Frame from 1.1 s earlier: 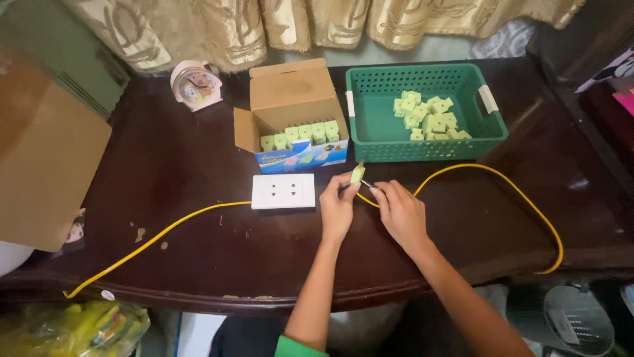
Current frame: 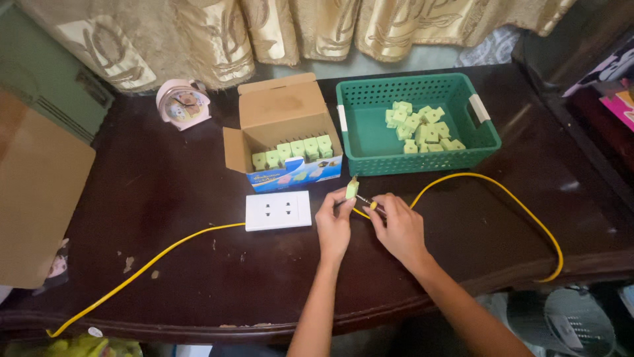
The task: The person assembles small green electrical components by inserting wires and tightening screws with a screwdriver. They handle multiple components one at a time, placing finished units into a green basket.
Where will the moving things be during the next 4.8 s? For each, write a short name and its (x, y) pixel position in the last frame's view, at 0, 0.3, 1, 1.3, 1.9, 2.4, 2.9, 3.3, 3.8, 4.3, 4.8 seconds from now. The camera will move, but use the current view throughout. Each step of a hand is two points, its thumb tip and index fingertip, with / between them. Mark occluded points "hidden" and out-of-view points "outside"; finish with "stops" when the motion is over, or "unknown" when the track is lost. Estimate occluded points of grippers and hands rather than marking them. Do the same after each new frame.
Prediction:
small yellow-and-black screwdriver: (374, 206) (372, 202) (371, 194) (370, 204) stops
right hand: (368, 211)/(375, 201) (366, 206)/(370, 198) (365, 196)/(367, 189) (362, 209)/(370, 198) (365, 212)/(374, 203) (364, 212)/(374, 200) (359, 213)/(367, 200) stops

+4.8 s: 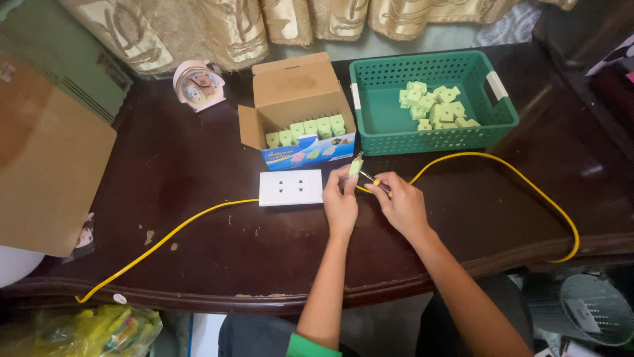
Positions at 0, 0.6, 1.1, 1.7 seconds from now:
right hand: (370, 188)/(377, 180) (374, 183)/(375, 183) (385, 175)/(380, 183) (382, 169)/(378, 192)

